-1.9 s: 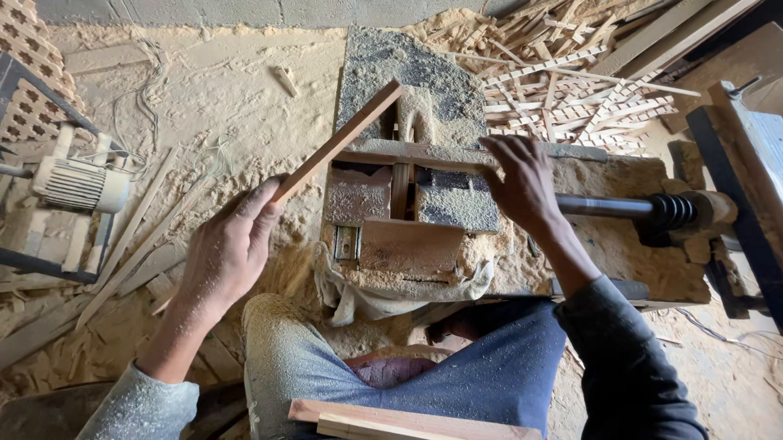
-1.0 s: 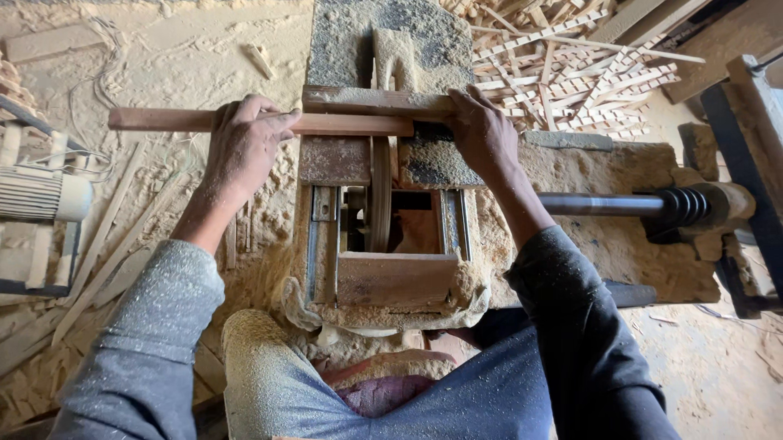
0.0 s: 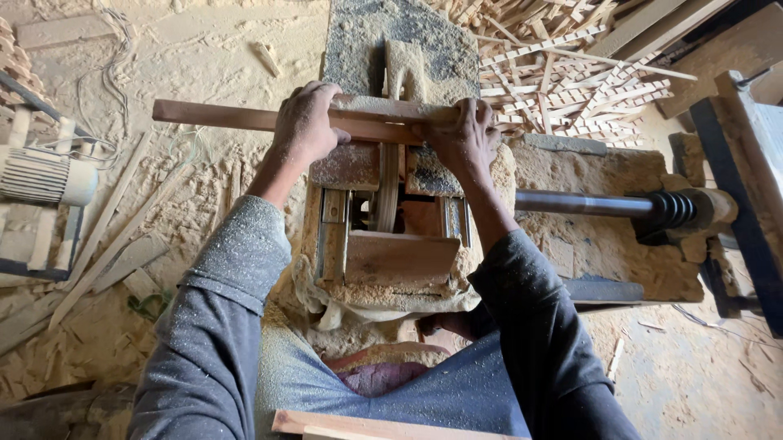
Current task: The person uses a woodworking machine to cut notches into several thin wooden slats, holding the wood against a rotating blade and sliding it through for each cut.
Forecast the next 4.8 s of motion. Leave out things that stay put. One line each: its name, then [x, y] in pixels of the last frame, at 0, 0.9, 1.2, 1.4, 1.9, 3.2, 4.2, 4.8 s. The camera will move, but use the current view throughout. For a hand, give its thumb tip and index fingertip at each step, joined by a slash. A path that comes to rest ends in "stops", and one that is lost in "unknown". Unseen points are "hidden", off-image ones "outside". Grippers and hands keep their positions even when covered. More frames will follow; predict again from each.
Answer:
reddish wooden slat: [294, 123] [291, 129] [306, 114] [328, 116] [339, 117] [344, 118] [378, 128] [376, 160]
sliding saw carriage with wooden fence: [396, 144] [394, 153] [397, 136] [399, 134] [398, 136] [401, 134] [404, 144] [404, 178]
left hand: [346, 135]/[335, 88] [335, 142]/[312, 100] [278, 120]/[268, 100] [310, 127]/[295, 100] [370, 127]/[348, 85] [286, 116]/[273, 95] [371, 131]/[349, 94] [370, 167]/[353, 128]
right hand: [413, 130]/[457, 110] [435, 135]/[460, 119] [417, 111]/[457, 98] [443, 118]/[473, 95] [437, 119]/[472, 105] [440, 120]/[470, 102] [468, 131]/[491, 137] [472, 167]/[495, 164]

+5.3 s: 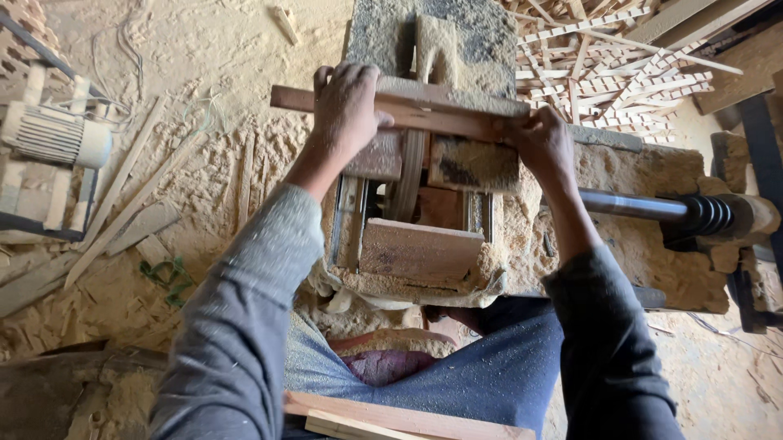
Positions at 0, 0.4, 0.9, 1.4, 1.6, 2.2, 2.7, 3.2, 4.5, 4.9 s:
reddish wooden slat: [398, 114] [436, 105] [438, 121] [438, 151] [432, 168] [444, 106] [471, 112] [479, 136] [522, 118] [525, 121]
sliding saw carriage with wooden fence: [425, 134] [427, 118] [425, 133] [422, 168] [421, 184] [428, 119] [428, 121] [425, 143] [431, 119] [432, 121]
left hand: [397, 118]/[376, 78] [395, 101]/[377, 62] [394, 117]/[375, 73] [394, 151]/[375, 113] [388, 169]/[370, 127] [409, 102]/[378, 44] [402, 107]/[382, 66] [398, 125]/[379, 82] [436, 82]/[371, 39] [453, 104]/[376, 46]
right hand: [501, 124]/[523, 131] [542, 117]/[567, 124] [492, 126]/[504, 134] [490, 160]/[512, 160] [489, 177]/[518, 174] [504, 116]/[531, 93] [498, 114]/[512, 116] [487, 133]/[514, 135] [532, 112]/[556, 97] [531, 115]/[556, 100]

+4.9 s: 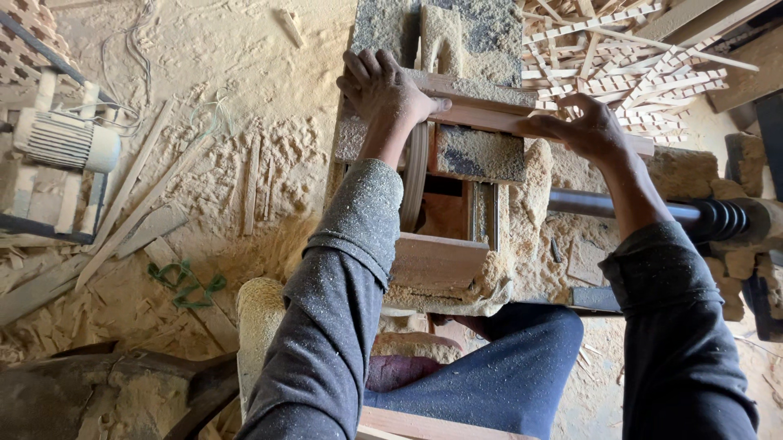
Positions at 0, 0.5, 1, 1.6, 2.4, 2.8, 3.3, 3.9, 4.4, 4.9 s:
reddish wooden slat: [529, 125] [528, 141] [528, 150] [531, 160] [553, 182] [610, 256] [539, 252] [516, 315] [669, 61] hidden
sliding saw carriage with wooden fence: [434, 126] [431, 141] [431, 148] [431, 160] [428, 191] [424, 199] stops
left hand: [455, 109]/[377, 52] [454, 124]/[372, 62] [453, 130]/[376, 69] [451, 140]/[376, 80] [439, 119]/[373, 95] [406, 266]/[421, 249] [390, 291]/[391, 259] [351, 311]/[367, 297] [324, 305]/[340, 297] [318, 242]/[321, 230]
right hand: [535, 119]/[561, 103] [528, 141]/[562, 117] [536, 150]/[563, 128] [536, 158]/[565, 132] [558, 184]/[576, 166] [604, 277]/[660, 261] [740, 260]/outside [648, 250]/[641, 262] [731, 274]/[729, 277] outside/[459, 436]

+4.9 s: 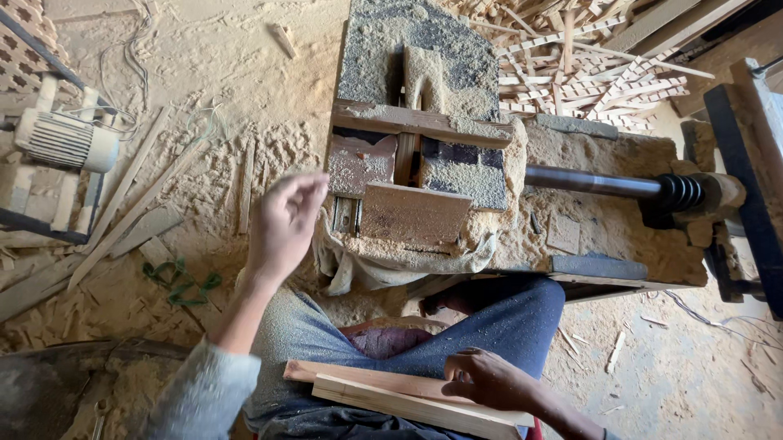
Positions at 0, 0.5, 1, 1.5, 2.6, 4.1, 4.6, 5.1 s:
reddish wooden slat: [406, 385] [410, 383] [406, 345] [392, 241] [197, 43] [309, 63] [304, 92] [297, 121]
sliding saw carriage with wooden fence: [416, 153] [416, 153] [416, 153] [416, 153] [418, 119] [417, 99] [414, 124] [413, 155]
left hand: [323, 189]/[325, 181] [312, 130]/[304, 129] [293, 174]/[302, 145] [375, 266]/[409, 232] [234, 60]/[217, 52] [372, 86]/[368, 47] [369, 112]/[363, 70] [367, 143]/[360, 101]
right hand: [444, 391]/[452, 385] [445, 394]/[450, 384] [455, 356]/[459, 362] [448, 254]/[457, 244] [481, 99]/[486, 81] [436, 74]/[471, 64] [433, 99]/[469, 88] [450, 140]/[473, 118]

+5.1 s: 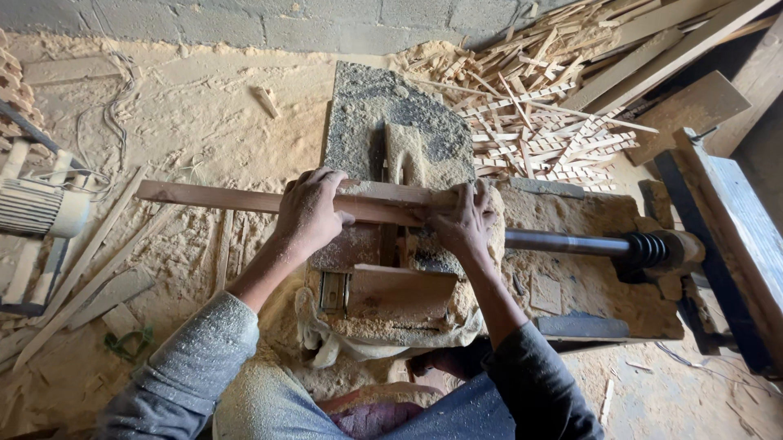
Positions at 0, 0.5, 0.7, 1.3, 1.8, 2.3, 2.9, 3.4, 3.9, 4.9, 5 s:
reddish wooden slat: [284, 204] [300, 156] [315, 158] [331, 163] [328, 184] [324, 189] [371, 163] [371, 159] [367, 181] [374, 163] [404, 166]
sliding saw carriage with wooden fence: [396, 226] [401, 177] [398, 177] [399, 183] [399, 205] [401, 211] [401, 177] [399, 175] [401, 196] [400, 178] [402, 177]
left hand: [352, 219]/[345, 179] [292, 161]/[282, 142] [310, 164]/[296, 139] [363, 173]/[350, 140] [363, 192]/[350, 159] [356, 192]/[332, 153] [325, 163]/[310, 140] [372, 162]/[353, 134] [370, 183]/[353, 152] [379, 166]/[353, 128] [378, 165]/[353, 122]
right hand: [432, 214]/[453, 193] [417, 163]/[450, 150] [428, 170]/[452, 154] [428, 172]/[460, 156] [441, 192]/[463, 174] [444, 198]/[467, 183] [457, 171]/[484, 155] [465, 169]/[482, 170] [476, 187]/[488, 188] [469, 168]/[487, 174] [490, 170]/[508, 175]

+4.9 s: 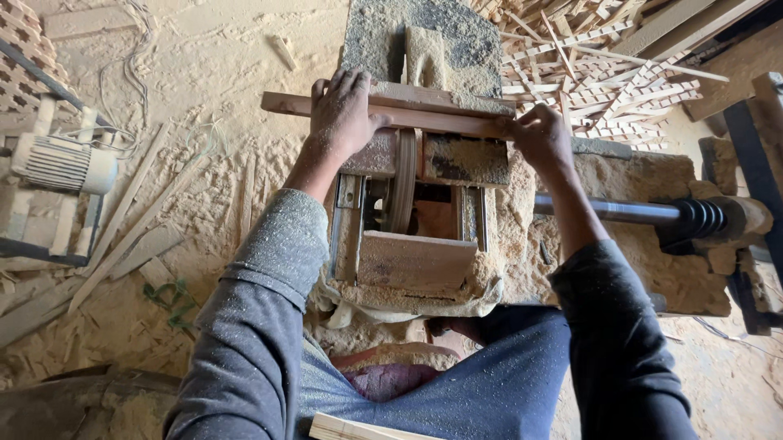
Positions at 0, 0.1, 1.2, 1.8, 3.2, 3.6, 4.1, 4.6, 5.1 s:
reddish wooden slat: [389, 116] [423, 119] [421, 158] [423, 128] [478, 168] [475, 157] [506, 131] [506, 139] [504, 147]
sliding saw carriage with wooden fence: [418, 133] [420, 132] [418, 173] [421, 141] [419, 176] [420, 169] [422, 135] [421, 144] [418, 153]
left hand: [395, 119]/[366, 76] [394, 118]/[366, 68] [388, 161]/[368, 125] [391, 126]/[367, 92] [389, 160]/[367, 130] [379, 150]/[366, 113] [401, 112]/[372, 87] [403, 123]/[367, 87] [401, 129]/[369, 95]
right hand: [497, 121]/[518, 128] [522, 123]/[543, 129] [479, 162]/[505, 159] [480, 128]/[500, 115] [478, 164]/[504, 165] [480, 151]/[507, 149] [516, 126]/[546, 102] [475, 132]/[507, 132] [474, 140]/[503, 134]

